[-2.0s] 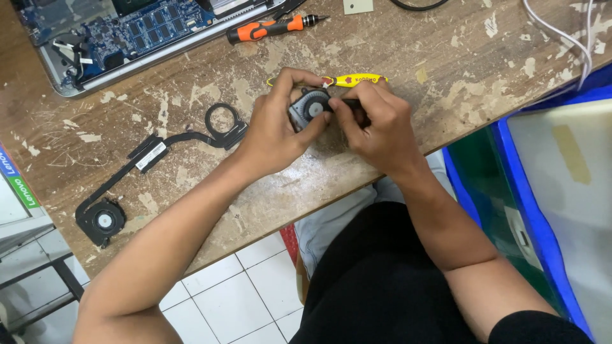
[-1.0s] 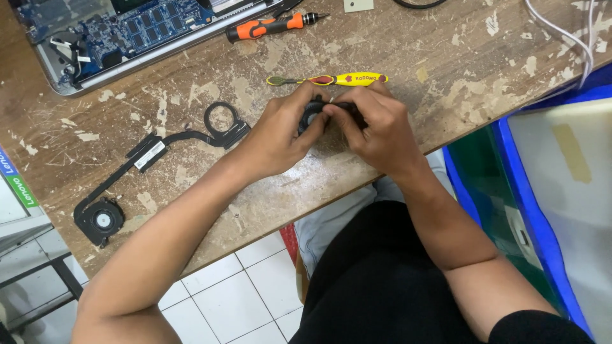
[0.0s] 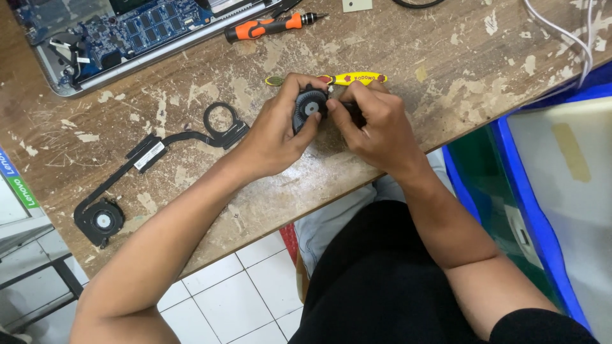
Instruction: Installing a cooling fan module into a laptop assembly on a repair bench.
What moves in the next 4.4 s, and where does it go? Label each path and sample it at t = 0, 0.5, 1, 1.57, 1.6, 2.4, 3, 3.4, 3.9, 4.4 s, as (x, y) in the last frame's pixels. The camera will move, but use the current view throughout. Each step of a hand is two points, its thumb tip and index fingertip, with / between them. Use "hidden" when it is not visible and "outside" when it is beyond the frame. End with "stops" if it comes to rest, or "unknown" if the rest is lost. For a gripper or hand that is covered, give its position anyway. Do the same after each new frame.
left hand: (315, 120)/(325, 89) (314, 118)/(324, 86) (327, 120)/(333, 98) (322, 119)/(330, 96) (321, 119)/(329, 94) (319, 112)/(326, 89) (321, 115)/(329, 88) (316, 112)/(320, 86) (322, 112)/(327, 89) (324, 117)/(334, 96)

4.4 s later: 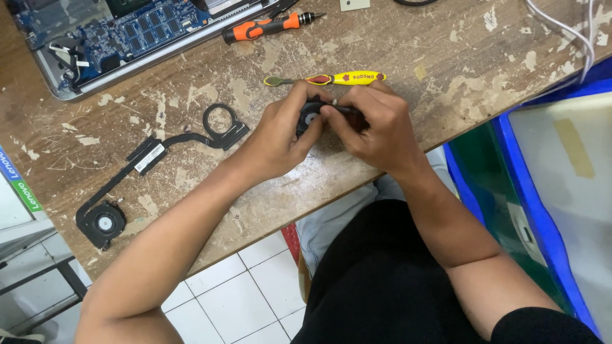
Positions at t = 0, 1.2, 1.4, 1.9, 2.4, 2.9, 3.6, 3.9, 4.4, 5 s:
small black and silver cooling fan: (309, 116) (308, 104) (307, 107) (308, 113) (309, 103) (311, 111) (312, 112) (309, 109) (306, 103) (307, 96)
thin black pen-like tool: (348, 112) (349, 114) (349, 112) (350, 112) (351, 113) (353, 114) (370, 111) (375, 101) (374, 92) (360, 90)
left hand: (322, 117)/(332, 96) (315, 108)/(325, 83) (325, 111)/(327, 86) (320, 114)/(330, 89) (311, 112)/(322, 86) (320, 117)/(333, 90) (327, 116)/(334, 93) (323, 115)/(325, 88) (320, 113)/(319, 80) (312, 112)/(308, 62)
right hand: (324, 106)/(341, 113) (322, 105)/(338, 113) (324, 104)/(340, 113) (324, 105)/(342, 114) (322, 104)/(340, 114) (326, 105)/(344, 114) (346, 97)/(360, 115) (353, 90)/(361, 105) (362, 87)/(365, 101) (339, 89)/(341, 88)

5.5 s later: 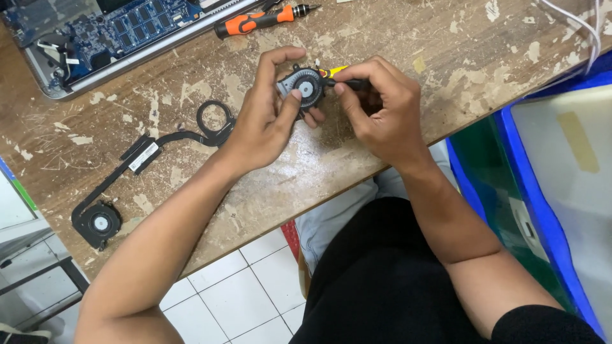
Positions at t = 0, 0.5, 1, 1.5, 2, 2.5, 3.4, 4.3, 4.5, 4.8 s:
small black and silver cooling fan: (302, 88) (304, 91) (302, 90) (290, 67) (293, 60) (294, 59) (281, 61) (291, 79) (292, 64) (289, 61)
thin black pen-like tool: (354, 84) (354, 90) (348, 94) (312, 35) (311, 26) (311, 17) hidden hidden (295, 18) (299, 8)
left hand: (300, 93)/(302, 55) (312, 96)/(309, 66) (313, 94)/(308, 72) (312, 63)/(299, 63) (324, 63)/(301, 42) (321, 67)/(302, 37) (314, 79)/(304, 45) (309, 77)/(306, 36) (311, 76)/(302, 41) (307, 69)/(299, 38)
right hand: (337, 82)/(335, 82) (331, 90)/(334, 85) (325, 93)/(331, 85) (297, 51)/(310, 49) (297, 46)/(301, 42) (290, 38)/(286, 30) (271, 66)/(273, 63) (272, 58)/(273, 59) (275, 25)/(279, 24) (280, 11)/(280, 11)

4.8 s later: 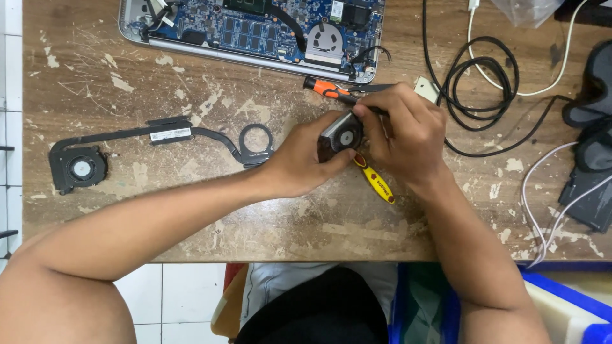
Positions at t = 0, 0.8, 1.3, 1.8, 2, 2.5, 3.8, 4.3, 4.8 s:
small black and silver cooling fan: (340, 137) (334, 127) (331, 128) (342, 132) (342, 131) (336, 124) (333, 127) (337, 124) (339, 123)
thin black pen-like tool: (375, 111) (367, 133) (365, 141) (375, 110) (376, 112) (368, 117) (365, 139) (370, 121) (373, 111)
left hand: (351, 152)/(358, 125) (343, 147)/(355, 123) (345, 150)/(355, 129) (345, 149)/(358, 133) (345, 149)/(357, 133) (342, 145)/(354, 119) (341, 152)/(355, 133) (343, 146)/(355, 116) (346, 147)/(353, 104)
right hand: (360, 103)/(360, 102) (345, 134)/(344, 136) (333, 141)/(331, 139) (354, 106)/(354, 103) (355, 104)/(355, 104) (349, 114)/(354, 117) (335, 136)/(337, 135) (352, 118)/(354, 119) (353, 111)/(355, 112)

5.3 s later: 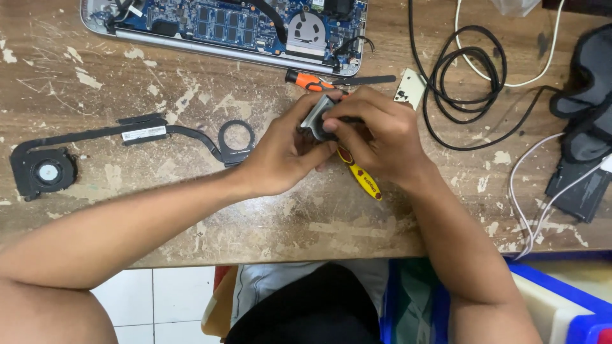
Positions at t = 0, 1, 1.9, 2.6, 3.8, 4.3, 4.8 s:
left hand: (332, 143)/(343, 92) (323, 140)/(339, 107) (325, 145)/(341, 103) (329, 140)/(341, 95) (333, 147)/(339, 97) (333, 151)/(339, 97) (334, 150)/(343, 101)
right hand: (326, 118)/(325, 118) (338, 105)/(337, 107) (319, 128)/(322, 128) (326, 123)/(328, 121) (323, 128)/(326, 129) (330, 128)/(335, 130) (331, 122)/(331, 124)

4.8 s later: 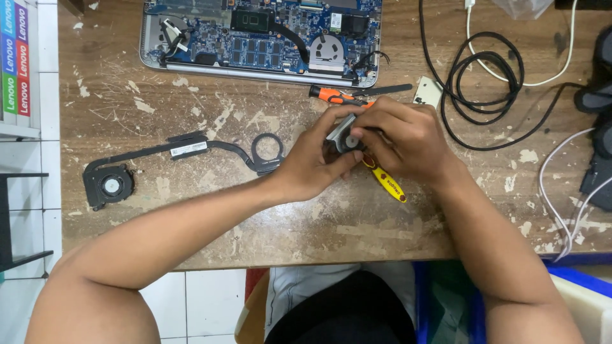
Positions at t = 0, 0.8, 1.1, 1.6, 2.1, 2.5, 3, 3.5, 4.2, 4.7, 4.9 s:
right hand: (353, 127)/(353, 130) (351, 138)/(349, 140) (355, 124)/(351, 125) (352, 129)/(351, 132) (355, 123)/(352, 124) (347, 149)/(347, 152) (353, 128)/(355, 131) (345, 146)/(345, 149) (347, 138)/(346, 137) (354, 126)/(352, 126) (349, 141)/(348, 142)

